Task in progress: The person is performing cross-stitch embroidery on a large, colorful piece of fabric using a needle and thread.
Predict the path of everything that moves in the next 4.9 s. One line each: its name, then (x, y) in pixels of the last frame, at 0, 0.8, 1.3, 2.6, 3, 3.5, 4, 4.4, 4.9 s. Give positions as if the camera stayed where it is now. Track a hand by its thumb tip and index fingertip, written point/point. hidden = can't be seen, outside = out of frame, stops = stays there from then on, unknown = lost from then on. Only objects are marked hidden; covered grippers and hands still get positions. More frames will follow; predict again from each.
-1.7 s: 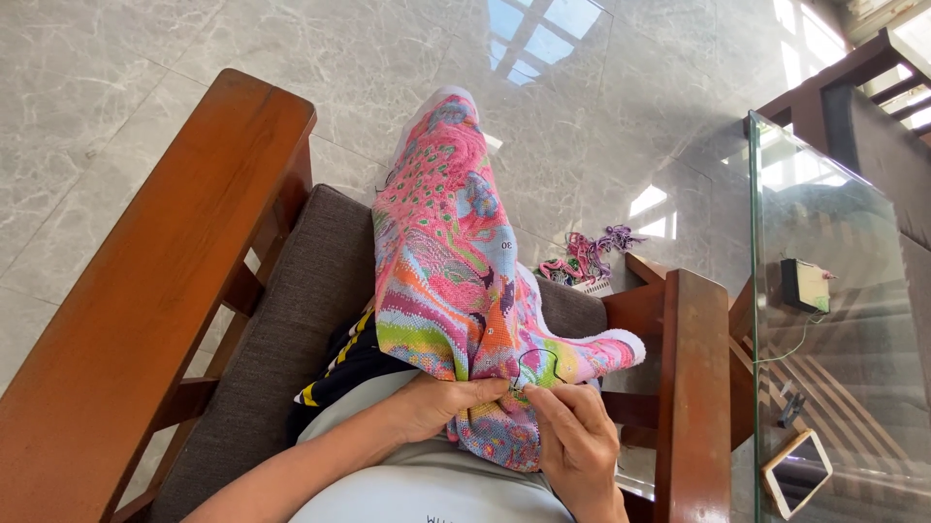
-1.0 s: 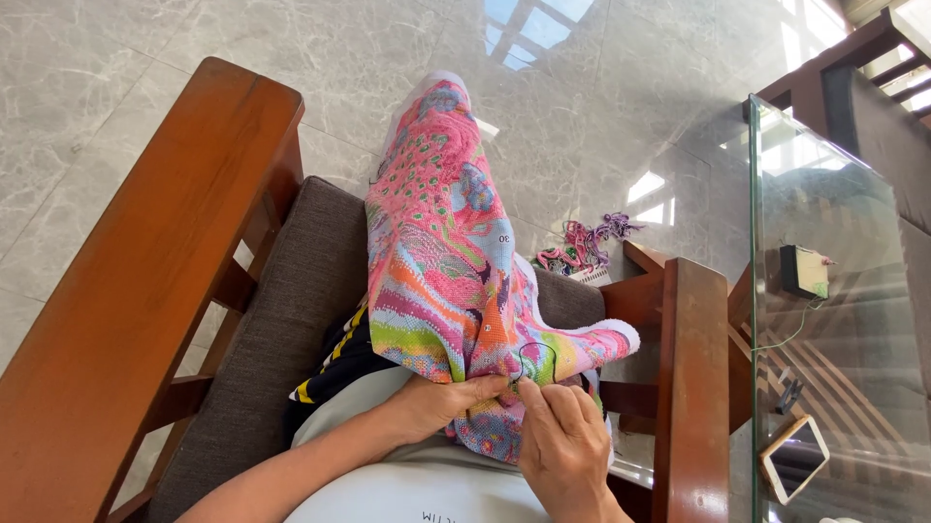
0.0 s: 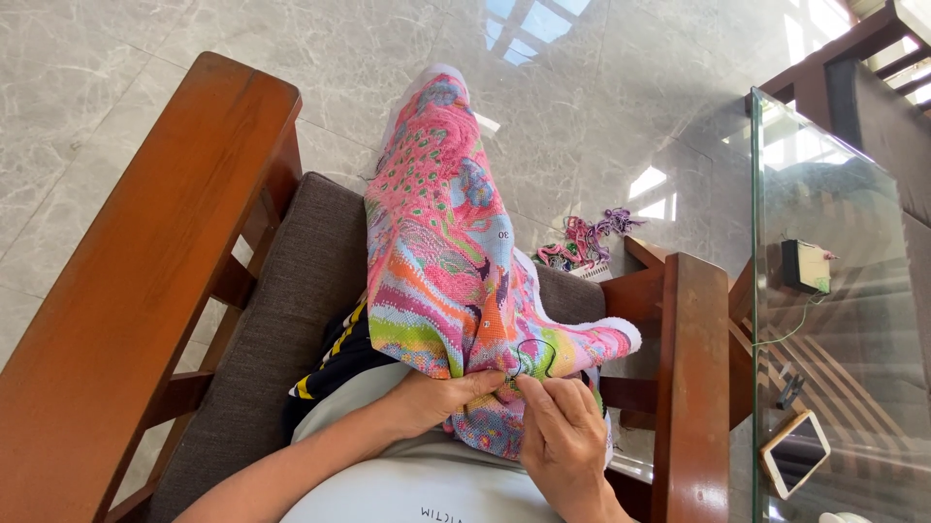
needle with black thread: (516, 373) (512, 376) (511, 379) (539, 433) (533, 429) (520, 385) stops
left hand: (507, 372)/(512, 372) (508, 374)/(513, 376) (505, 382)/(510, 396) (519, 381)/(522, 347) (518, 390)/(525, 353) (514, 388)/(522, 354) (516, 387)/(518, 348) (512, 383)/(518, 375) (506, 375)/(517, 360)
right hand: (532, 392)/(523, 379) (525, 384)/(518, 381) (520, 385)/(520, 383) (590, 447)/(610, 462) (559, 433)/(553, 432) (535, 393)/(534, 380) (538, 394)/(529, 381) (537, 387)/(529, 377) (528, 382)/(524, 380)

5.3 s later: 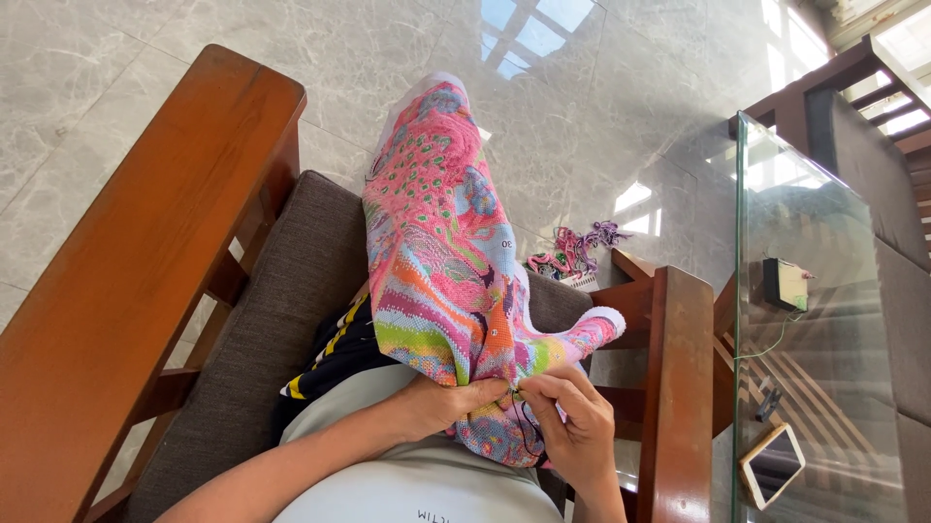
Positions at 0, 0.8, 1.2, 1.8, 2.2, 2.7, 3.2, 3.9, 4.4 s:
needle with black thread: (516, 391) (503, 380) (665, 370) (519, 385) (518, 384) (516, 384) (516, 380) (514, 386) (512, 387)
left hand: (509, 384)/(511, 381) (504, 407)/(516, 380) (511, 395)/(505, 345) (514, 386)/(521, 354) (512, 388)/(518, 363) (510, 387)/(514, 356) (511, 385)/(515, 351) (508, 386)/(513, 372) (511, 387)/(517, 383)
right hand: (527, 389)/(525, 385) (518, 407)/(508, 396) (758, 401)/(762, 395) (530, 397)/(531, 384) (527, 396)/(528, 384) (529, 395)/(526, 384) (528, 392)/(523, 384) (529, 387)/(523, 387) (523, 381)/(520, 388)

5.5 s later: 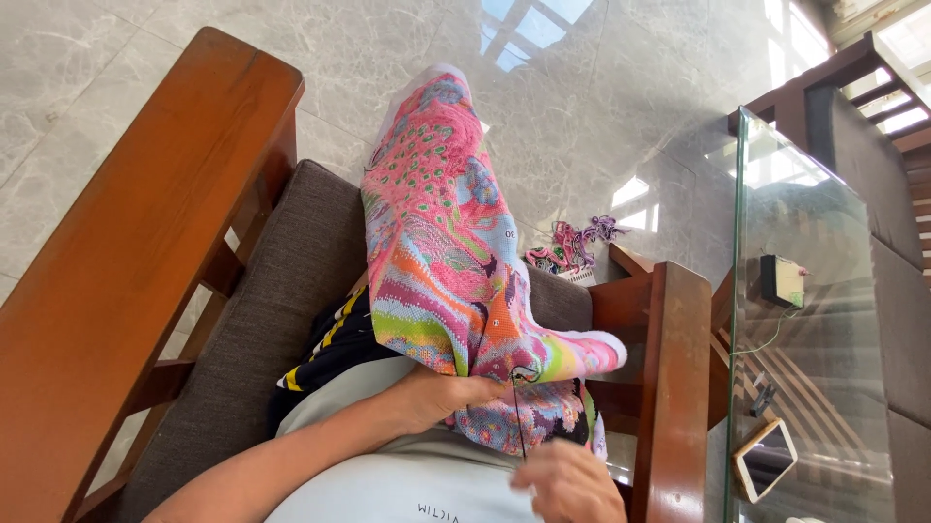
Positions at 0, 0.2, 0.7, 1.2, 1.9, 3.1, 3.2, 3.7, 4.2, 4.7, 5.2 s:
needle with black thread: (521, 433) (528, 423) (517, 378) (515, 379) (508, 377) (513, 380) (514, 380) (509, 380) (505, 382) (504, 378) (509, 388)
left hand: (515, 391)/(515, 369) (511, 390)/(517, 373) (510, 390)/(511, 371) (508, 387)/(506, 373) (504, 384)/(499, 358) (513, 391)/(514, 368) (513, 389)/(514, 369) (503, 369)/(508, 343) (498, 371)/(509, 352) (502, 374)/(502, 348) (507, 395)/(508, 374)
right hand: (534, 489)/(535, 504) (533, 500)/(527, 487) (528, 392)/(526, 378) (527, 392)/(523, 378) (524, 388)/(514, 378) (525, 389)/(519, 378) (526, 386)/(521, 380) (519, 382)/(516, 384) (517, 379)/(513, 384) (514, 377)/(512, 381) (518, 386)/(514, 377)

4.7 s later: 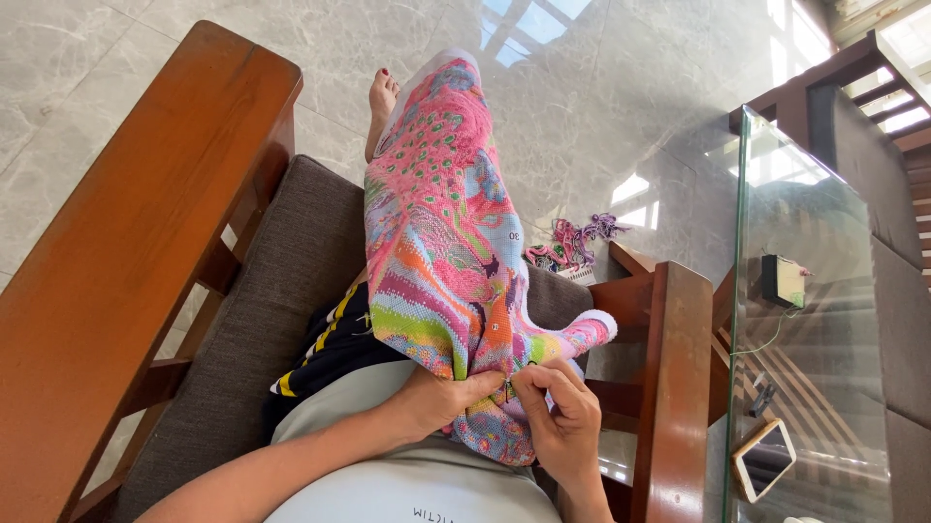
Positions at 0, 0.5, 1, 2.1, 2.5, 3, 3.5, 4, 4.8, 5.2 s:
left hand: (506, 378)/(507, 351) (512, 399)/(512, 378) (515, 406)/(514, 365) (511, 388)/(517, 366) (509, 389)/(513, 363) (510, 387)/(516, 368) (510, 383)/(512, 362) (507, 381)/(516, 381) (520, 397)/(530, 369) (510, 398)/(505, 388)
right hand: (519, 381)/(517, 385) (523, 390)/(519, 381) (569, 376)/(559, 387) (531, 400)/(528, 387) (530, 400)/(525, 386) (534, 400)/(522, 387) (526, 389)/(523, 378) (523, 390)/(517, 385) (527, 392)/(524, 386) (519, 403)/(509, 390)

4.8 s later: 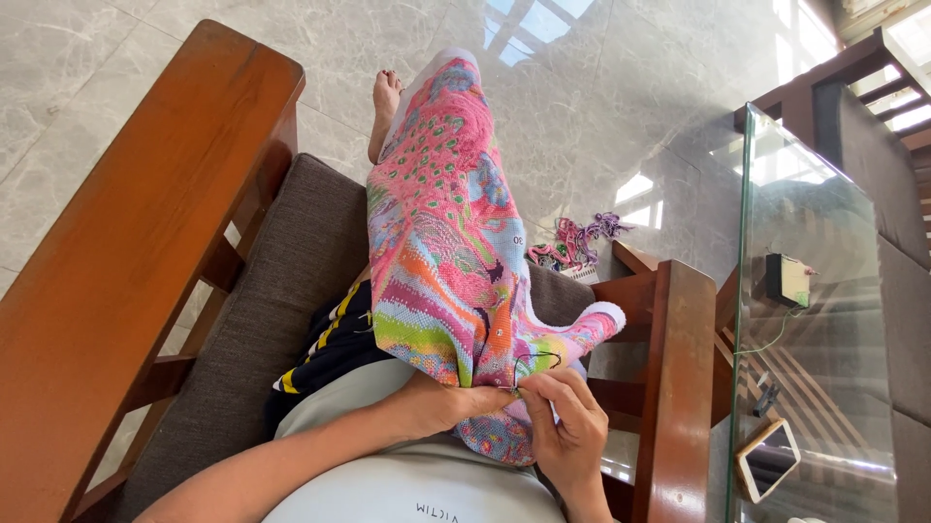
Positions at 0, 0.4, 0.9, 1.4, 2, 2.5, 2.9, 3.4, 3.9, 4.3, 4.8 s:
needle with black thread: (516, 385) (513, 375) (548, 456) (564, 422) (513, 383) (512, 384) stops
left hand: (521, 393)/(530, 365) (511, 394)/(506, 384) (516, 385)/(518, 351) (517, 390)/(517, 355) (510, 388)/(510, 361) (511, 388)/(511, 369) (510, 377)/(518, 358) (505, 362)/(517, 351) (505, 366)/(512, 339) (505, 367)/(510, 344) (504, 371)/(508, 361)
right hand: (527, 387)/(524, 382) (519, 399)/(509, 386) (571, 441)/(588, 453) (572, 466)/(577, 471) (527, 395)/(526, 379) (525, 391)/(520, 379) (524, 385)/(521, 373) (518, 389)/(516, 376) stops

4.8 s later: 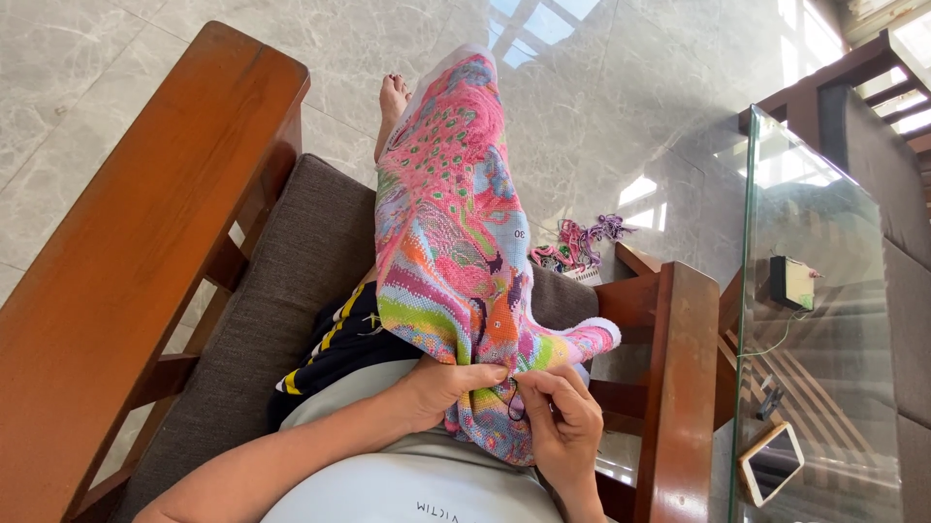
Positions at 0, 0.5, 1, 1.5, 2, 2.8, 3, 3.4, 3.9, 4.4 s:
needle with black thread: (514, 379) (518, 381) (513, 380) hidden hidden (541, 372) (541, 376) (526, 367) (520, 362) (518, 364)
left hand: (509, 373)/(513, 363) (512, 383)/(520, 361) (518, 398)/(522, 381) (516, 399)/(518, 374) (514, 388)/(500, 377) (520, 379)/(527, 371) (522, 378)/(529, 361) stops
right hand: (522, 385)/(517, 379) (526, 385)/(526, 377) (526, 383)/(522, 369) (527, 382)/(511, 372) (529, 369)/(527, 365) (595, 375)/(589, 374) (565, 389)/(560, 392) (536, 381)/(533, 367) (535, 378)/(526, 366) (532, 376)/(525, 366)

